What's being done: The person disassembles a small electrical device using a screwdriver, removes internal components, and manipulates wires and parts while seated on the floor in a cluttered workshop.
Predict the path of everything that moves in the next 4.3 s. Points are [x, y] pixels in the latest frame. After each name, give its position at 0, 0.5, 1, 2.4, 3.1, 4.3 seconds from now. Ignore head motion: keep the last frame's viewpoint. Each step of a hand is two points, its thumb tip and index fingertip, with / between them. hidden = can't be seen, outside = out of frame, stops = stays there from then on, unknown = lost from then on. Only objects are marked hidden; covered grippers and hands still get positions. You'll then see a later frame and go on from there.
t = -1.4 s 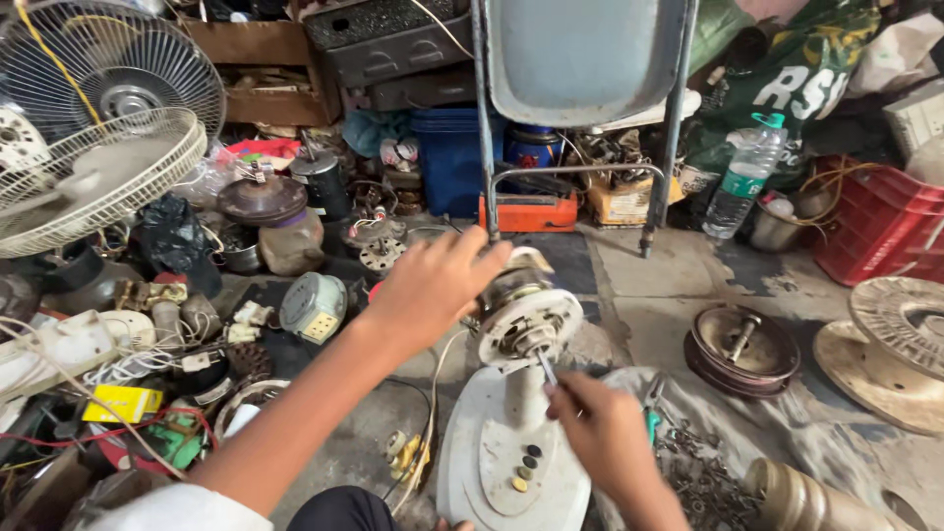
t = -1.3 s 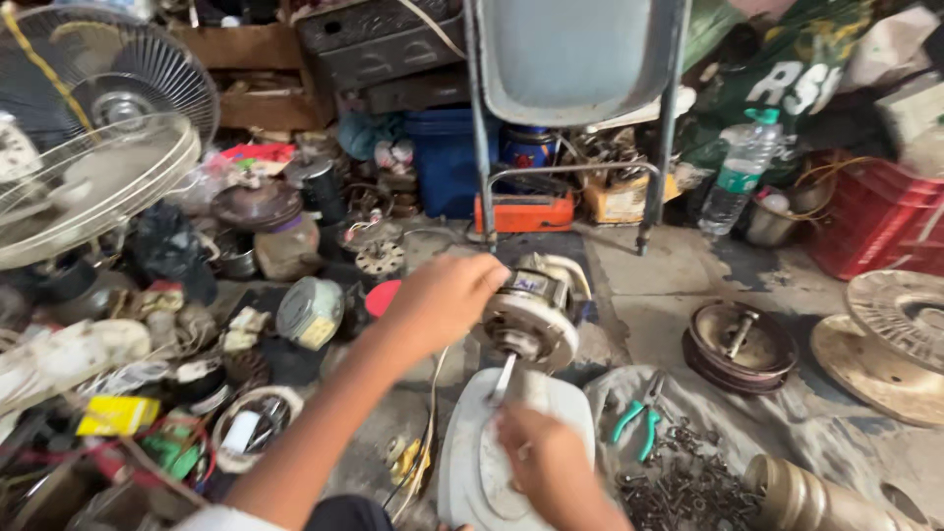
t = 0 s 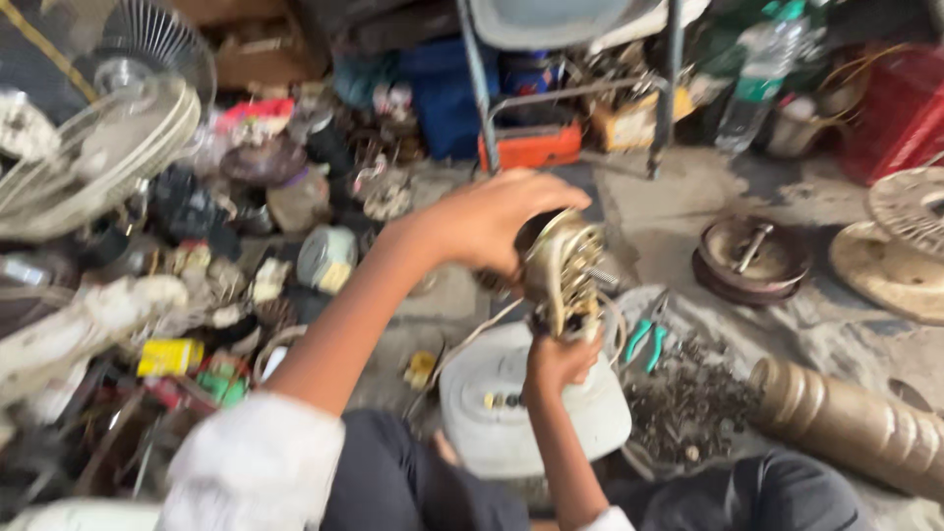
white table fan with exposed motor: [543, 332] [534, 343] [530, 339] [529, 330] [513, 337] [503, 332]
yellow screwdriver: hidden hidden hidden hidden [647, 448] [601, 379]
left hand: [521, 293]/[587, 202] [490, 313]/[552, 240] [478, 316]/[548, 241] [593, 328]/[605, 295] [524, 362]/[542, 262] [526, 349]/[535, 248]
right hand: [532, 288]/[620, 288] [540, 357]/[564, 310] [577, 295]/[582, 308] outside [659, 478]/[661, 455] [594, 392]/[619, 391]

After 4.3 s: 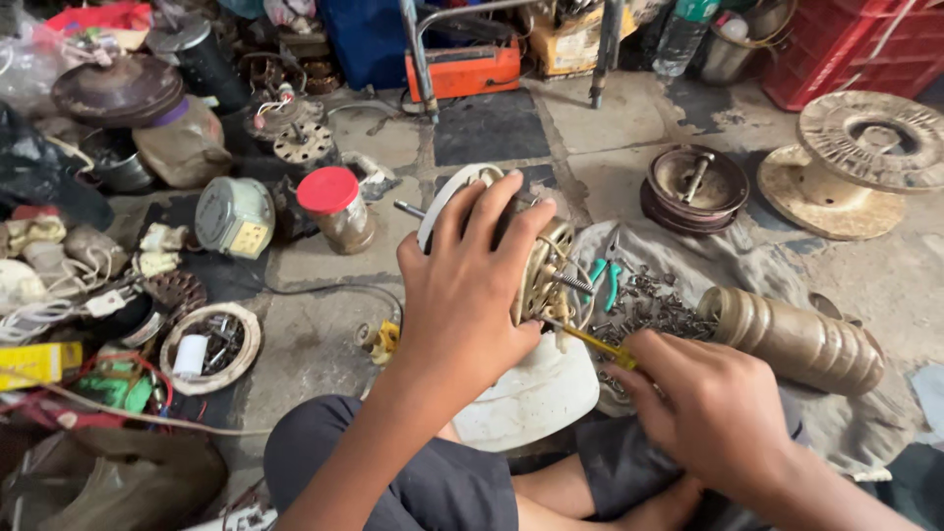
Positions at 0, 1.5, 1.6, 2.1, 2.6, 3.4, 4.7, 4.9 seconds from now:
white table fan with exposed motor: [509, 317] [498, 314] [499, 316] [492, 317] [493, 312] [493, 304] [523, 314] [529, 310]
yellow screwdriver: [619, 355] [621, 325] [627, 337] [619, 322] [626, 334] [589, 306] [779, 460] [738, 417]
left hand: [533, 331]/[547, 213] [530, 318]/[532, 206] [529, 320]/[531, 208] [531, 311]/[529, 202] [537, 316]/[535, 200] [519, 313]/[540, 201] [565, 280]/[530, 229] [558, 267]/[527, 235]
right hand: [615, 372]/[639, 366] [607, 347]/[620, 341] [612, 351]/[627, 332] [611, 348]/[622, 317] [632, 353]/[634, 325] [548, 313]/[556, 307] [773, 478]/[780, 472] [734, 431]/[745, 418]

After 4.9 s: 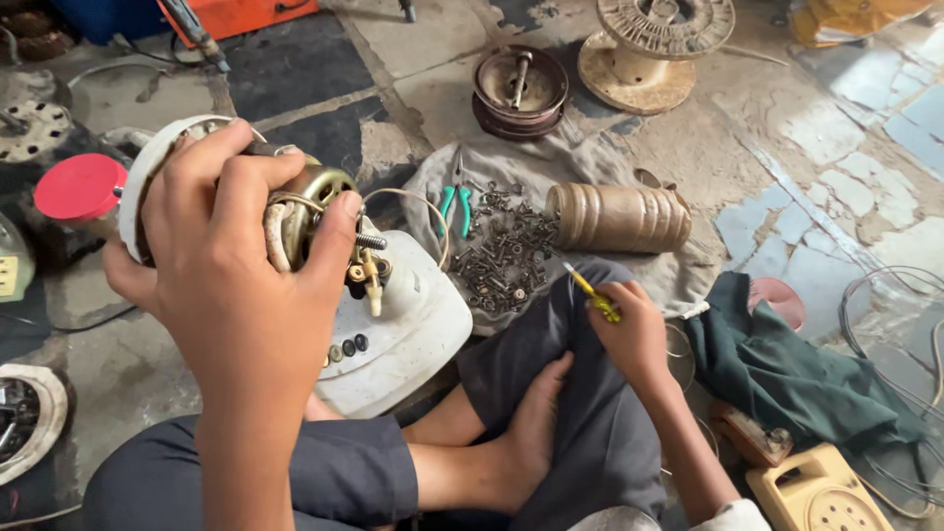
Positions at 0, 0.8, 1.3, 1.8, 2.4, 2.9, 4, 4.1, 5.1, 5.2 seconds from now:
white table fan with exposed motor: [332, 265] [326, 254] [321, 254] [317, 261] [314, 271] [302, 281] [307, 282] [299, 282] stops
yellow screwdriver: [594, 295] [638, 275] [477, 245] [471, 253] [464, 231] [445, 243] [383, 214] [396, 200] [385, 217] [409, 203]
left hand: [351, 208]/[299, 180] [345, 240]/[298, 193] [370, 242]/[333, 168] [366, 241]/[328, 169] [368, 232]/[324, 167] [355, 257]/[321, 168] [366, 289]/[313, 157] [351, 307]/[312, 165] [365, 267]/[322, 168] [364, 263]/[319, 165]
right hand: [593, 308]/[599, 294] [639, 293]/[635, 278] [498, 259]/[496, 229] [484, 266]/[484, 238] [479, 260]/[465, 228] [440, 258]/[460, 214] [392, 245]/[386, 245] [381, 242]/[383, 231] [365, 228]/[376, 208] [364, 224]/[377, 204]

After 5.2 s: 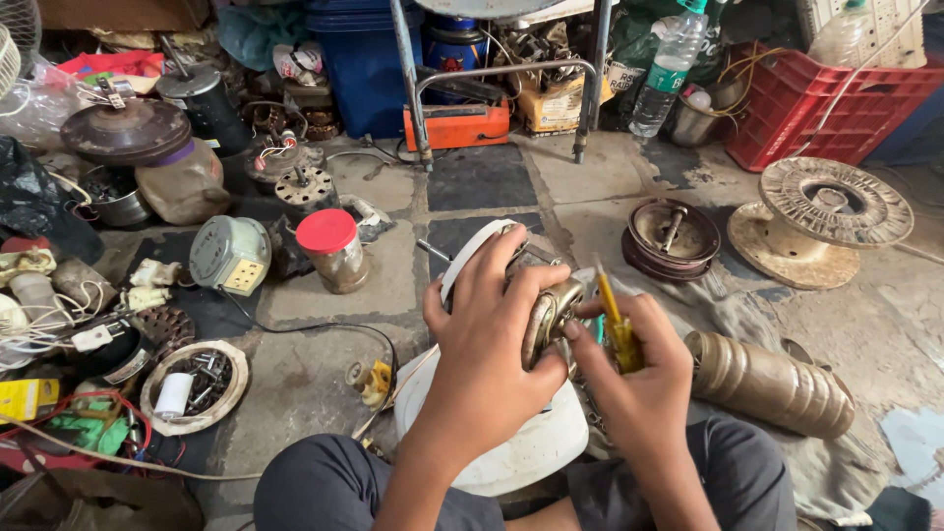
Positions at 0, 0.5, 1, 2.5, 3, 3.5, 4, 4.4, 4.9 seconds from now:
white table fan with exposed motor: [504, 354] [508, 349] [507, 344] [505, 345] [507, 345] [507, 344] [508, 347] [537, 350] [537, 344]
yellow screwdriver: [615, 322] [618, 304] [598, 300] [613, 305] [605, 302] [599, 303] [645, 308] [843, 517] [710, 472]
left hand: [559, 358]/[558, 275] [565, 348]/[560, 269] [568, 351]/[560, 264] [568, 351]/[558, 264] [570, 353]/[559, 263] [569, 352]/[552, 275] [568, 354]/[559, 266] [550, 352]/[539, 282] [568, 337]/[545, 281]
right hand: [572, 328]/[587, 315] [579, 316]/[591, 312] [576, 315]/[594, 308] [576, 323]/[593, 306] [577, 312]/[591, 296] [577, 319]/[595, 300] [638, 330]/[650, 313] outside [712, 485]/[718, 475]

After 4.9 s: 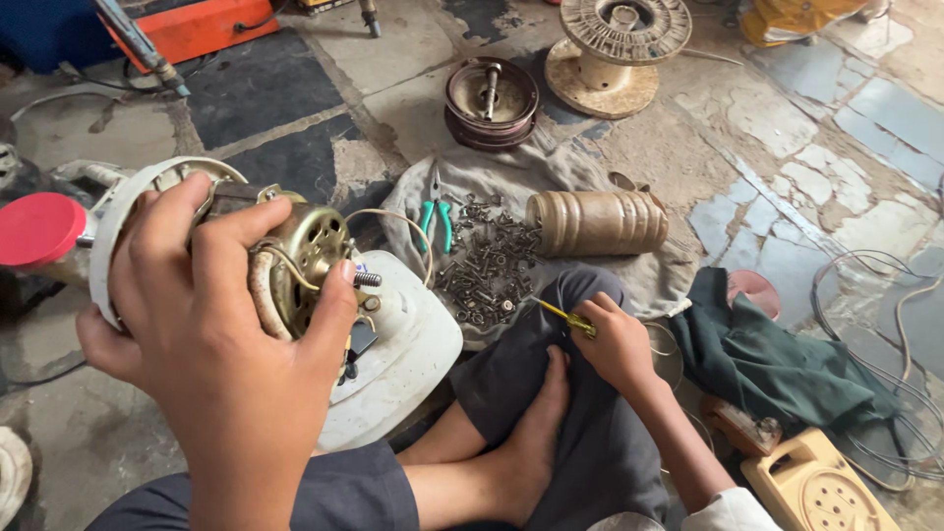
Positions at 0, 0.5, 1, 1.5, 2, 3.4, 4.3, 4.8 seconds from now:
white table fan with exposed motor: [302, 302] [287, 302] [312, 301] [310, 305] [304, 307] [306, 303] [294, 313] [282, 315]
yellow screwdriver: [569, 319] [581, 254] [479, 261] [476, 263] [456, 259] [441, 252] [470, 245] [466, 244]
left hand: [347, 275]/[276, 217] [345, 267]/[295, 208] [355, 272]/[311, 202] [354, 273]/[309, 203] [354, 272]/[305, 202] [350, 254]/[311, 204] stops
right hand: [573, 329]/[576, 318] [593, 278]/[591, 257] [492, 274]/[490, 247] [495, 273]/[489, 253] [448, 286]/[450, 246] [450, 259]/[453, 289] [472, 245]/[484, 240] [459, 257]/[460, 178]

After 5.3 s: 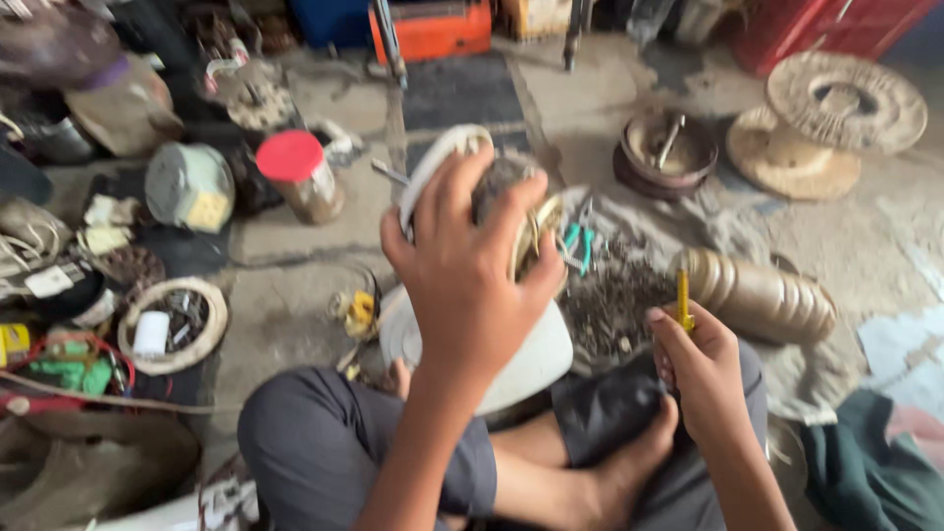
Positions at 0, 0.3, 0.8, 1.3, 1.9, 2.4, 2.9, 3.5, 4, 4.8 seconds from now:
white table fan with exposed motor: [479, 265] [495, 263] [467, 255] [508, 266] [517, 262] [527, 269] [539, 272] [497, 249] [468, 264] [480, 278]
yellow screwdriver: [684, 305] [703, 356] [587, 476] [557, 365] [704, 390] [796, 423] [664, 312] hidden hidden hidden
small yellowish plastic gearbox: [354, 311] [354, 311] [354, 311] [354, 311] [354, 311] [354, 311] [354, 311] [354, 311] [344, 301] [513, 354]
left hand: [549, 242]/[539, 189] [554, 237]/[536, 187] [534, 240]/[516, 191] [516, 252]/[510, 206] [503, 253]/[496, 210] [496, 285]/[501, 176] [584, 229]/[538, 146] [602, 181]/[532, 101] [556, 161]/[532, 140] [594, 193]/[500, 116]
right hand: [654, 315]/[655, 322] [676, 364]/[669, 369] [600, 480]/[586, 462] [569, 375]/[568, 377] [698, 400]/[706, 394] [773, 416]/[767, 416] [639, 314]/[634, 307] [505, 387]/[500, 361] [329, 313]/[310, 274] [531, 354]/[492, 343]

